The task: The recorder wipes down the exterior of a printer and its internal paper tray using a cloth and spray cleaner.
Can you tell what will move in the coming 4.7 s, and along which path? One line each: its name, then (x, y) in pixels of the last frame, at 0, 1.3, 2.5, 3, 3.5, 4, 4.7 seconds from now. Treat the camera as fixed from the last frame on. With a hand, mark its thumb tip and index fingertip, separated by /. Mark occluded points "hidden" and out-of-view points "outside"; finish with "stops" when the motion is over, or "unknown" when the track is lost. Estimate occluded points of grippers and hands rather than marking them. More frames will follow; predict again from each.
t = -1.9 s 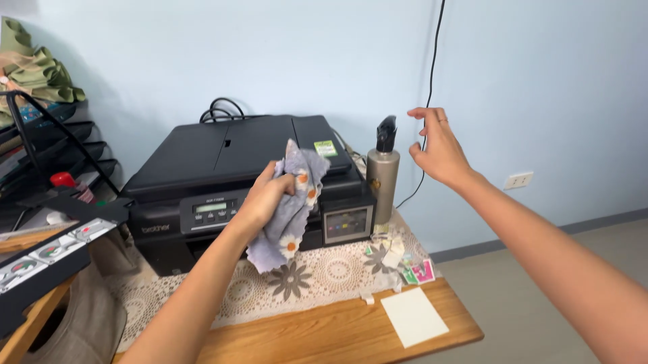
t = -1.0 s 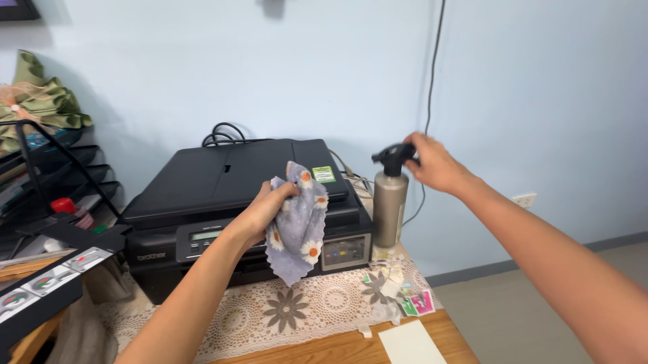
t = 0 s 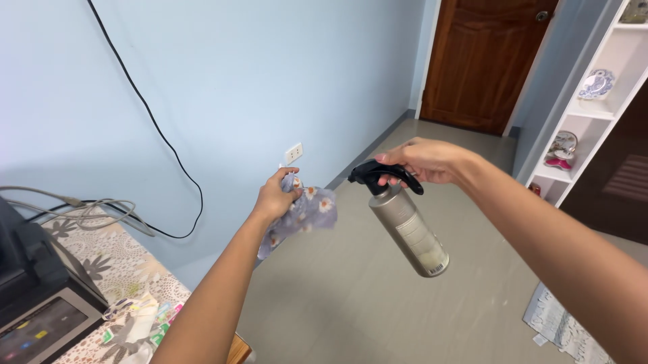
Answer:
lavender daisy-print cloth: (300, 212) outside outside outside outside outside outside
silver spray bottle with black trigger: (402, 222) (144, 227) (96, 231) stops
left hand: (301, 192)/(296, 171) outside outside outside outside outside outside
right hand: (377, 158)/(376, 172) (112, 162)/(104, 161) outside outside outside outside outside

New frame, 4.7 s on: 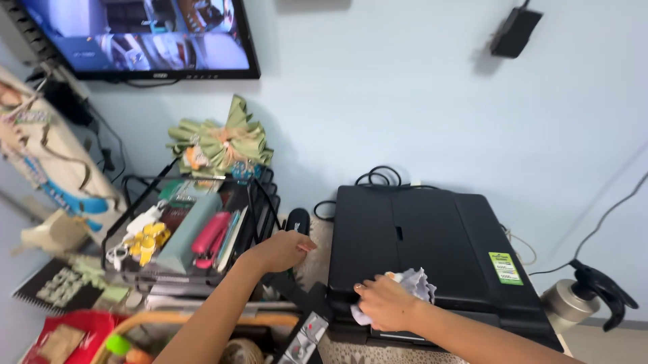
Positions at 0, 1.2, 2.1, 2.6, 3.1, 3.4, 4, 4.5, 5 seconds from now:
lavender daisy-print cloth: (405, 289) (339, 249) (344, 252) (346, 249) (366, 230) (343, 268) (360, 283) (351, 300) (387, 292)
left hand: (302, 254)/(312, 248) (320, 257)/(314, 243) (321, 237)/(320, 234) (326, 232)/(320, 229) (305, 237)/(303, 233) (307, 266)/(309, 262) (309, 293)/(305, 289) (292, 283)/(293, 279) (294, 282)/(296, 279)
right hand: (378, 325)/(378, 309) (343, 215)/(340, 207) (362, 235)/(363, 217) (363, 231)/(373, 225) (381, 210)/(389, 202) (342, 319)/(327, 286) (387, 349)/(349, 316) (374, 337)/(357, 312) (384, 342)/(372, 308)

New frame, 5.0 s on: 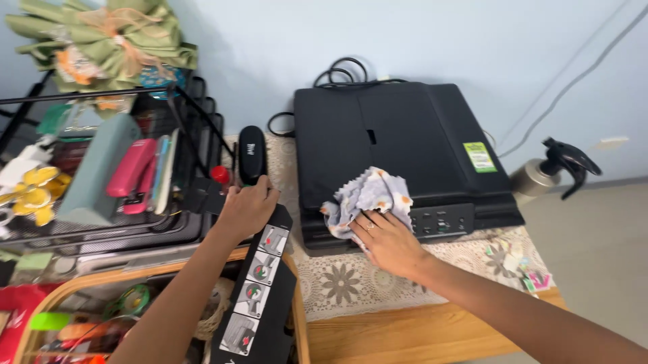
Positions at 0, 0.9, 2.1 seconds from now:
lavender daisy-print cloth: (370, 202) (375, 203) (308, 218)
left hand: (270, 201)/(271, 198) (271, 198)/(272, 193) (271, 187)/(269, 186)
right hand: (367, 247)/(355, 219) (369, 246)/(349, 237) (296, 190)/(288, 178)

